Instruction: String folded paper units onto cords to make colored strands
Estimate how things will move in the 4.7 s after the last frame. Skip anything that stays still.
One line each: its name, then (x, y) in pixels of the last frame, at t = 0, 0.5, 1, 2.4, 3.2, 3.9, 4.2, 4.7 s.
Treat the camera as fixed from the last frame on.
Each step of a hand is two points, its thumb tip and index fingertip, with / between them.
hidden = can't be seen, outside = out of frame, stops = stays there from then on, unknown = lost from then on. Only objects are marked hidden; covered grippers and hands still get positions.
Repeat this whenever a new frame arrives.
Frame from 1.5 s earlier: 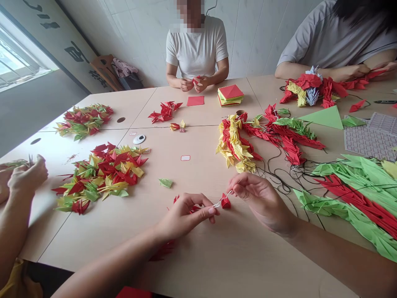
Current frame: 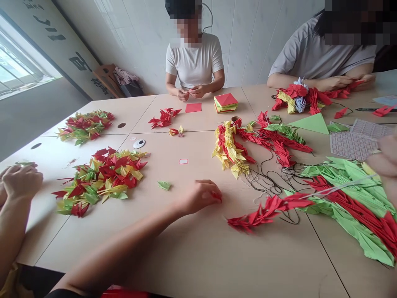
single red paper crane: (216, 196) (208, 192) (206, 189) (209, 194) (209, 192) (203, 184) (199, 187) (200, 192)
strand of red paper cranes on white string: (232, 201) (259, 188) stops
left hand: (222, 201)/(223, 200) (208, 197)/(204, 193) (207, 199)/(203, 194) (211, 207)/(205, 188) (211, 211)/(212, 193) (202, 195)/(198, 195) (197, 202)/(191, 204) (195, 208)/(191, 208)

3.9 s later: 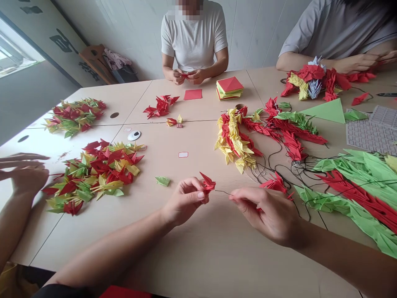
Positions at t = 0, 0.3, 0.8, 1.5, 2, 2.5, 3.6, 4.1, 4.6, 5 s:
thin metal threading needle: (222, 191) (220, 197) (222, 197) (224, 198) hidden hidden (209, 184) (163, 154) (158, 160) (156, 162)
single red paper crane: (208, 185) (203, 190) (204, 196) (214, 199) (219, 207) (219, 207) (229, 191) (230, 192) (226, 195) (224, 197)
strand of red paper cranes on white string: (277, 186) (277, 186) (277, 186) (277, 186) (277, 186) (277, 186) (277, 186) (256, 209) (249, 208) (247, 209)
left hand: (206, 195)/(201, 195) (201, 205)/(193, 204) (198, 212)/(192, 209) (211, 214)/(204, 211) (211, 211)/(216, 196) (215, 214)/(208, 203) (198, 181)/(186, 190) (145, 149)/(129, 160) unknown
right hand: (238, 201)/(233, 200) (237, 207)/(227, 205) (241, 208)/(225, 203) (241, 208)/(225, 204) (234, 213)/(222, 212) (234, 217)/(226, 219) (226, 197)/(224, 187) (224, 199)/(225, 193) (223, 201)/(220, 192) (223, 201)/(223, 197)

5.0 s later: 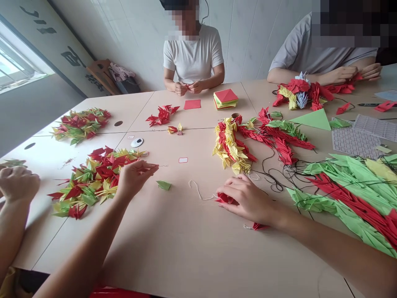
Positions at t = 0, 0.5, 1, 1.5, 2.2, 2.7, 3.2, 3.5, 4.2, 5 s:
thin metal threading needle: (159, 166) (164, 163) (169, 156) stops
single red paper crane: (221, 198) (223, 201) (221, 200) (216, 198) (196, 191) (184, 197) (176, 203) stops
strand of red paper cranes on white string: (242, 209) (242, 210) (240, 209) (236, 207) (230, 199) (219, 203) (205, 198) (207, 199) (217, 202) (219, 203)
left hand: (157, 169)/(154, 170) (161, 171)/(159, 173) (197, 189)/(198, 177) (209, 201)/(207, 207) (188, 190)/(186, 195) (179, 194)/(176, 199) (168, 192)/(170, 190) (188, 191)/(186, 177) (219, 205)/(219, 201) (225, 209)/(224, 197)
right hand: (221, 202)/(221, 199) (221, 205)/(221, 203) (220, 205)/(218, 200) (218, 208)/(213, 193) (257, 223)/(279, 212) (267, 203)/(269, 210) (260, 197)/(263, 197) (240, 199)/(234, 189) (233, 200)/(232, 202) (231, 202)/(228, 203)

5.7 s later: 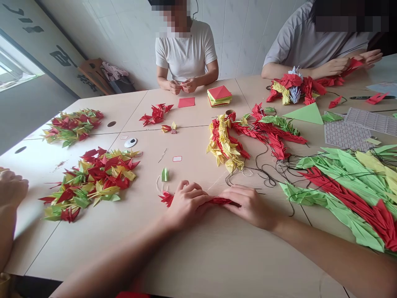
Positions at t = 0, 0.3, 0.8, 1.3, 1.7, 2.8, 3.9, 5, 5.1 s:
single red paper crane: (166, 199) (168, 197) (169, 193) (173, 193) (172, 192) hidden hidden hidden hidden
left hand: (214, 201)/(214, 200) (216, 212)/(213, 189) (210, 198)/(212, 198) (216, 203)/(216, 200) (212, 200)/(213, 195) (211, 198)/(213, 196) (211, 198)/(211, 198) stops

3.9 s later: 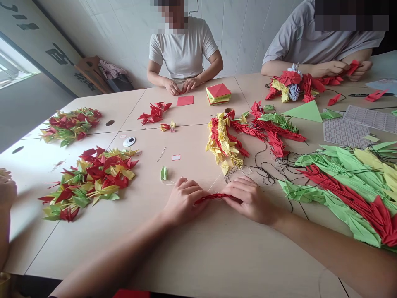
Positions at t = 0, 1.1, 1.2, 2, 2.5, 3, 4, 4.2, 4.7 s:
right hand: (225, 195)/(222, 197) (223, 199)/(220, 196) (223, 199)/(219, 197) (227, 196)/(226, 197) (228, 195)/(229, 199) (222, 202)/(220, 198) (224, 198)/(220, 196) (223, 201)/(218, 194) (218, 206)/(214, 196)

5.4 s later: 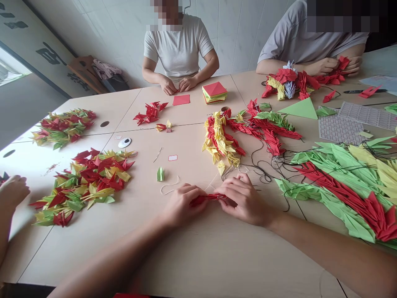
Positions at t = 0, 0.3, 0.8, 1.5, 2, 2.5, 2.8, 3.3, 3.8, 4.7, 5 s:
strand of red paper cranes on white string: (211, 198) (209, 197) (211, 196) (220, 190) (221, 189) (225, 190) (221, 191) (220, 191) (201, 197) stops
left hand: (205, 198)/(208, 198) (206, 197)/(208, 199) (207, 196)/(209, 195) (200, 194)/(202, 200) (198, 194)/(199, 201) (202, 195)/(203, 201) (201, 196)/(204, 201) (202, 195)/(203, 200) (206, 202)/(204, 191) (201, 202)/(201, 188) (202, 198)/(202, 195)
right hand: (221, 197)/(216, 194) (220, 201)/(215, 194) (219, 194)/(217, 197) (219, 196)/(218, 194) (221, 189)/(219, 193) (214, 198)/(211, 192) (220, 189)/(216, 190) (232, 192)/(225, 185) (226, 191)/(227, 194) (228, 192)/(228, 196) (221, 202)/(216, 185)

